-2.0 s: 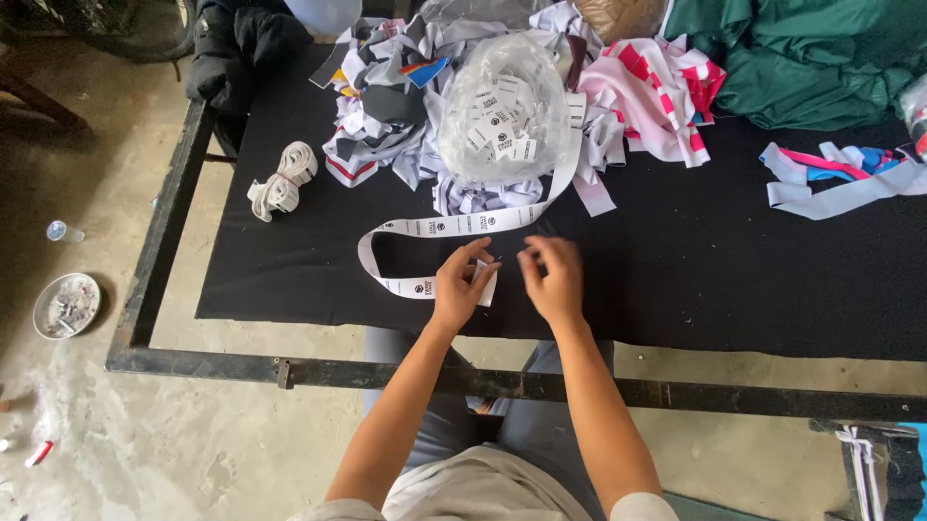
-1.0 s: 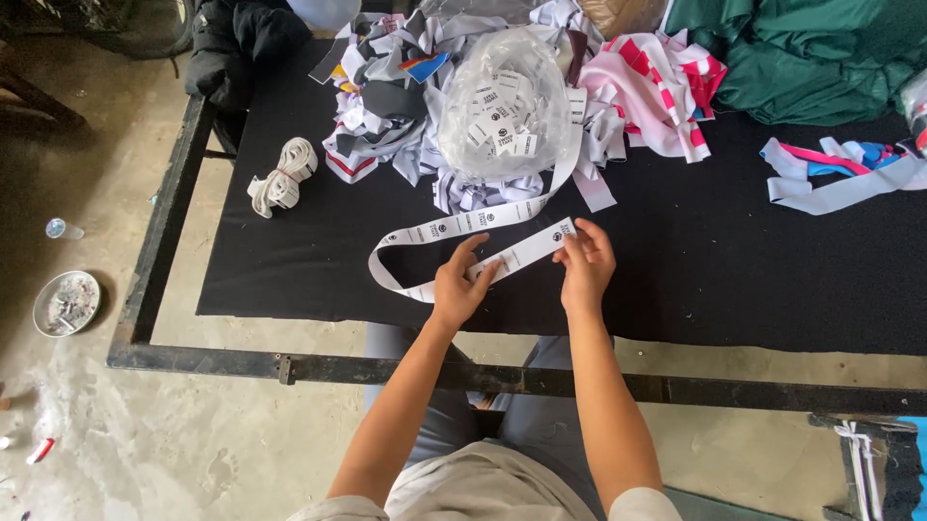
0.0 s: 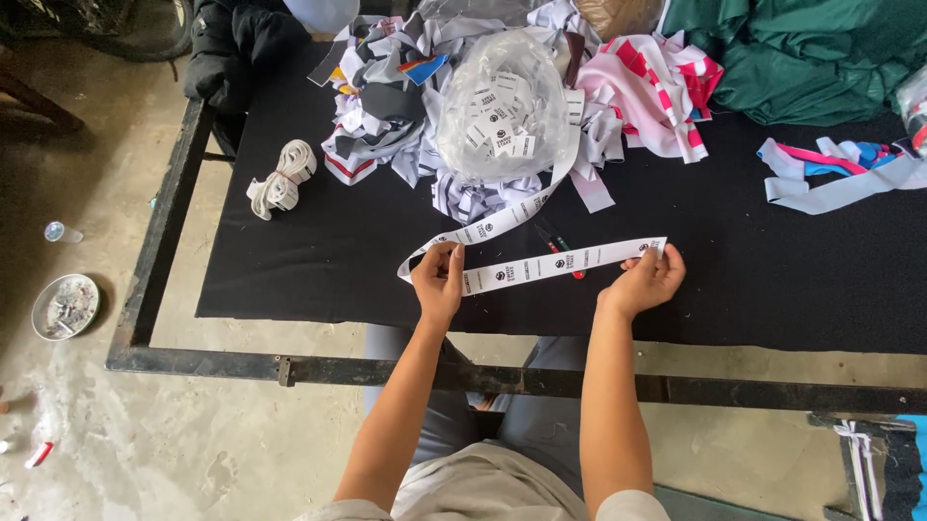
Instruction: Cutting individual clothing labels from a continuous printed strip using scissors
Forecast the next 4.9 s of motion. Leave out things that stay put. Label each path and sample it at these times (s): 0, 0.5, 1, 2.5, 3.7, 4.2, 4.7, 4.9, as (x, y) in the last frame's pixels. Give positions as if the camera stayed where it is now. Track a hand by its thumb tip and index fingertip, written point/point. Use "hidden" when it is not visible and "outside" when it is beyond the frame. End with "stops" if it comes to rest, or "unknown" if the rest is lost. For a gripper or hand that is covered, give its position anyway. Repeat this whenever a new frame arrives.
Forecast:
white printed label strip: (420, 253) (427, 248) (430, 242) (436, 238) (437, 243) (437, 241) (440, 238) (439, 231)
left hand: (458, 248)/(462, 249) (511, 286)/(501, 273) (500, 277)/(498, 273) (507, 272)/(508, 246) (505, 274)/(506, 266) (507, 277)/(510, 267) (514, 277)/(511, 245) (514, 282)/(515, 248)
right hand: (652, 252)/(667, 247) (642, 244)/(652, 236) (611, 240)/(611, 231) (527, 255)/(520, 262) (515, 265)/(514, 264) (520, 266)/(511, 266) (515, 256)/(516, 260) (516, 255)/(520, 264)

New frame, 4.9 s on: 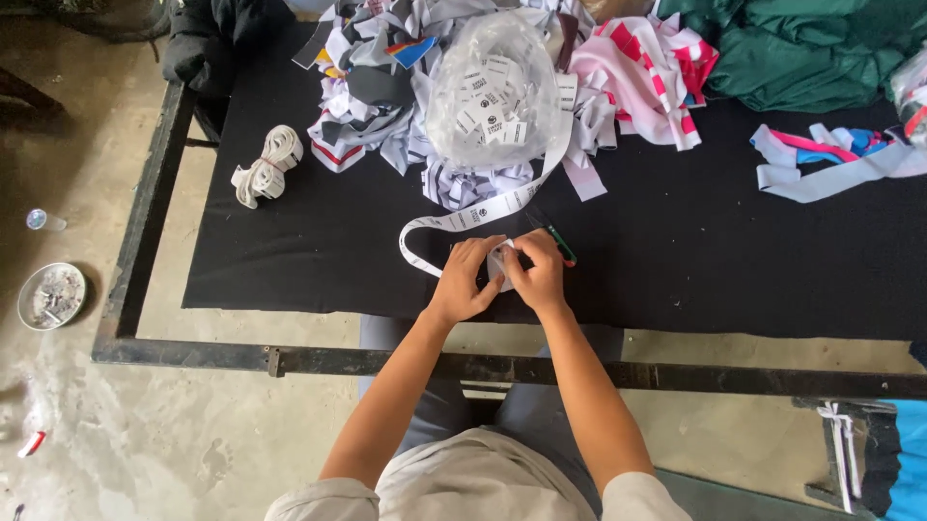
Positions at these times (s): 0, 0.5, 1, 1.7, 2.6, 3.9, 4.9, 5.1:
white printed label strip: (427, 221) (424, 233) (409, 239) (401, 222) (405, 223) (406, 212) (403, 223) (406, 222)
left hand: (504, 273)/(504, 239) (500, 263)/(496, 238) (490, 253)/(481, 238) (387, 232)/(375, 227) (491, 267)/(505, 253) (477, 257)/(470, 243) (524, 300)/(520, 249) (506, 284)/(504, 245)
right hand: (506, 245)/(510, 254) (516, 243)/(521, 256) (545, 234)/(542, 242) (600, 237)/(605, 244) (538, 244)/(534, 246) (609, 233)/(602, 207) (529, 263)/(549, 258) (538, 264)/(550, 250)

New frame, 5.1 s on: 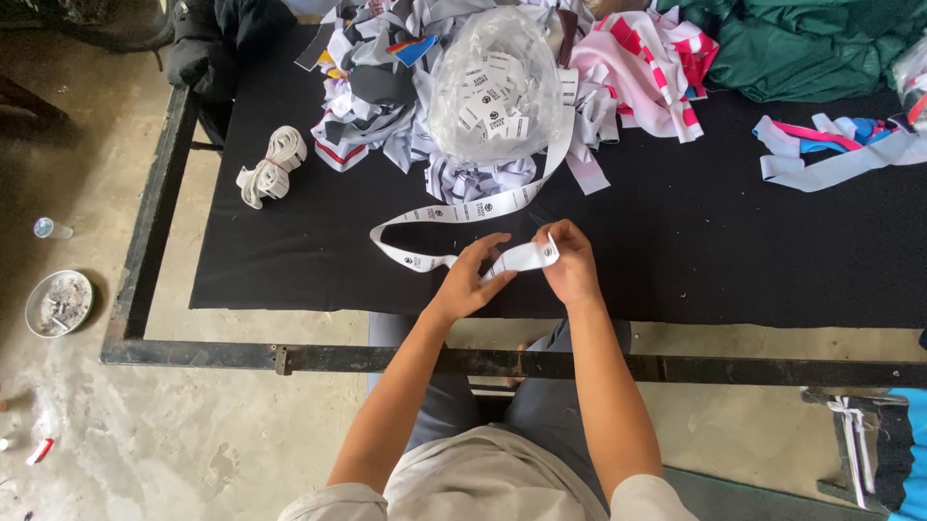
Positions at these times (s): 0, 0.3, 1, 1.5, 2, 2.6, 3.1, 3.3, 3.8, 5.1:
red and green thread snips: (559, 235) (559, 235) (540, 241) (533, 248) (573, 244) (563, 246) (524, 262) (519, 265) (510, 264) (511, 264)
left hand: (511, 276)/(508, 237) (485, 247)/(479, 224) (477, 239)/(462, 217) (492, 248)/(469, 219) (502, 264)/(498, 242) (499, 258)/(497, 234) (494, 257)/(487, 219) (500, 267)/(495, 224) (505, 274)/(502, 228) (506, 276)/(504, 230)
right hand: (543, 256)/(555, 242) (578, 227)/(575, 221) (532, 237)/(545, 231) (503, 263)/(498, 228) (535, 242)/(538, 208) (540, 230)/(550, 213) (511, 253)/(530, 266) (514, 252)/(529, 269) (517, 256)/(525, 270) (515, 252)/(521, 264)

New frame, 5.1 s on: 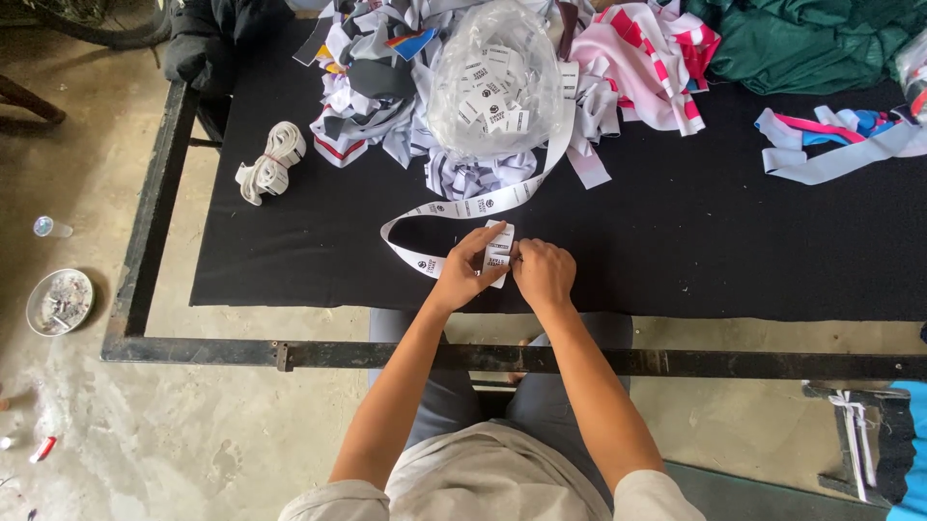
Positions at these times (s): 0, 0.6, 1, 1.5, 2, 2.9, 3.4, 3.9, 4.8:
white printed label strip: (419, 211) (418, 211) (418, 211) (419, 210) (420, 212) (435, 208) stops
red and green thread snips: (511, 256) (510, 256) (509, 257) (509, 257) (514, 253) (515, 254) (512, 253) (512, 253) (544, 244)
right hand: (515, 247)/(522, 259) (516, 251)/(518, 261) (519, 258)/(517, 260) (518, 259)/(520, 261) (517, 248)/(526, 261) (518, 257)/(523, 256) (513, 253)/(519, 260) (511, 255)/(515, 258) (518, 239)/(523, 236)

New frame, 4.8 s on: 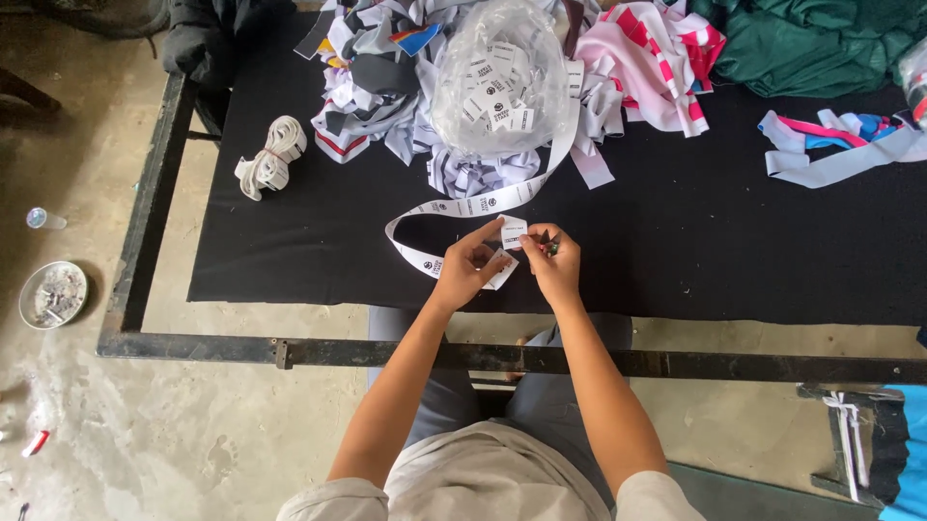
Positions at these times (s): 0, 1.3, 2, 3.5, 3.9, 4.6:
white printed label strip: (439, 207) (437, 206) (435, 205) (437, 211) (441, 209) (456, 222)
red and green thread snips: (546, 245) (515, 81) (521, 75) (539, 252) (551, 243) (606, 235)
cut white label piece: (513, 232) (490, 85) hidden hidden hidden hidden
left hand: (505, 262)/(500, 217) (503, 252)/(496, 216) (501, 252)/(494, 216) (493, 239)/(490, 245) (473, 225)/(476, 236) (419, 217)/(441, 231)
right hand: (520, 239)/(525, 236) (506, 98)/(510, 101) (510, 84)/(521, 89) (515, 257)/(514, 252) (524, 248)/(524, 241) (574, 229)/(580, 222)

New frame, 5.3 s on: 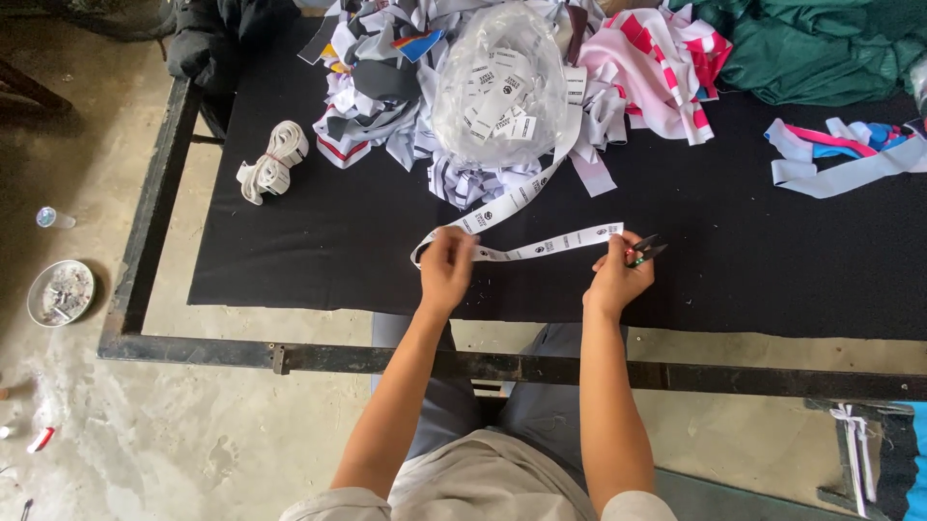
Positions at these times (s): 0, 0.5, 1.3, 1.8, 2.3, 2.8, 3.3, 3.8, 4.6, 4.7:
red and green thread snips: (643, 252) (640, 236) (507, 250) (501, 253) (501, 252) (555, 226) (585, 223) (596, 249) stops
left hand: (475, 240)/(468, 245) (493, 251)/(489, 252) (483, 243)/(483, 245) (486, 245)/(486, 246) (484, 245)/(484, 249) (458, 232)/(465, 234) (516, 268)/(513, 244) (502, 254)/(496, 244) (506, 261)/(502, 257) (505, 262)/(501, 256)
right hand: (615, 239)/(620, 233) (611, 228)/(654, 223) (509, 259)/(512, 242) (505, 259)/(506, 246) (506, 259)/(507, 249) (552, 235)/(558, 221) (582, 234)/(588, 218) (543, 243)/(554, 215) (523, 253)/(519, 242) (516, 254)/(507, 246)

